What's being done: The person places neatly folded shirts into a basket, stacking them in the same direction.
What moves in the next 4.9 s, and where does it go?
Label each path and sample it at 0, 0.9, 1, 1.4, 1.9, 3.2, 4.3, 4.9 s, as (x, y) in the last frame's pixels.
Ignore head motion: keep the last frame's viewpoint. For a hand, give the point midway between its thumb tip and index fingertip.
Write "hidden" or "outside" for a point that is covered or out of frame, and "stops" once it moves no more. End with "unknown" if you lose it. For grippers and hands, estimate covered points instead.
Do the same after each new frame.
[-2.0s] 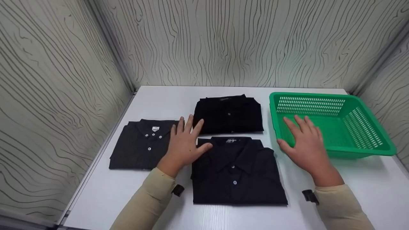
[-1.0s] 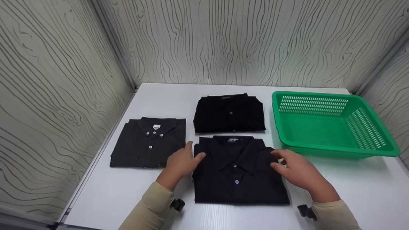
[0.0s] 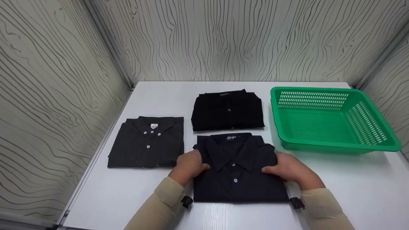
folded navy shirt: (238, 169) (238, 170) (238, 170) (237, 170) (238, 170) (267, 155) (311, 126) (336, 112)
left hand: (208, 167) (210, 170) (210, 170) (211, 165) (211, 165) (233, 149) (269, 123) (295, 110)
right hand: (270, 170) (269, 173) (268, 173) (268, 168) (270, 167) (306, 154) (356, 128) (382, 118)

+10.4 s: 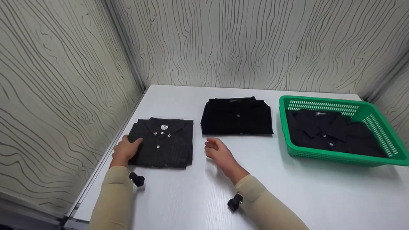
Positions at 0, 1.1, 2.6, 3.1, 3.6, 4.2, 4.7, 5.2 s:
folded gray striped shirt: (158, 144) (161, 148) (166, 159) (175, 162) (186, 162) (205, 151) (227, 140) (253, 132)
left hand: (139, 142) (141, 144) (148, 153) (153, 157) (159, 161) (176, 148) (195, 138) (217, 131)
right hand: (212, 149) (201, 148) (203, 152) (213, 152) (224, 151) (246, 143) (271, 134) (300, 126)

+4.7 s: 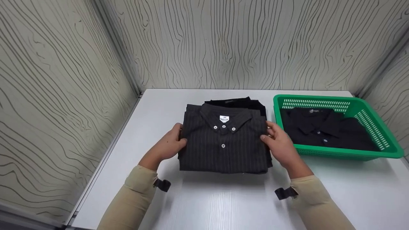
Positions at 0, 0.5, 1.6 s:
folded gray striped shirt: (224, 141) (248, 132) (320, 112)
left hand: (192, 140) (213, 132) (281, 115)
right hand: (267, 133) (294, 124) (377, 107)

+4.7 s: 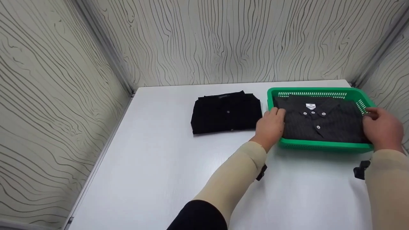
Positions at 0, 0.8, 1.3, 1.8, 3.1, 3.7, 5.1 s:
folded black shirt: (227, 113) (227, 113) (227, 113) (227, 113) (227, 113) (227, 113) (227, 127)
left hand: (289, 123) (283, 124) (257, 123) (224, 120) (196, 125) (202, 120) (205, 130)
right hand: (373, 119) (382, 113) (330, 105) (285, 111) (257, 121) (262, 117) (260, 123)

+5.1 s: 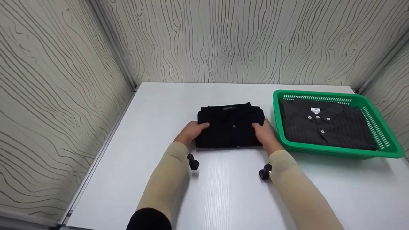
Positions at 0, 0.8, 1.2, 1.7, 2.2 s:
folded black shirt: (231, 127) (229, 129) (227, 131) (231, 129) (250, 123)
left hand: (209, 129) (209, 129) (211, 128) (216, 126) (231, 121)
right hand: (264, 125) (259, 124) (256, 123) (261, 120) (284, 116)

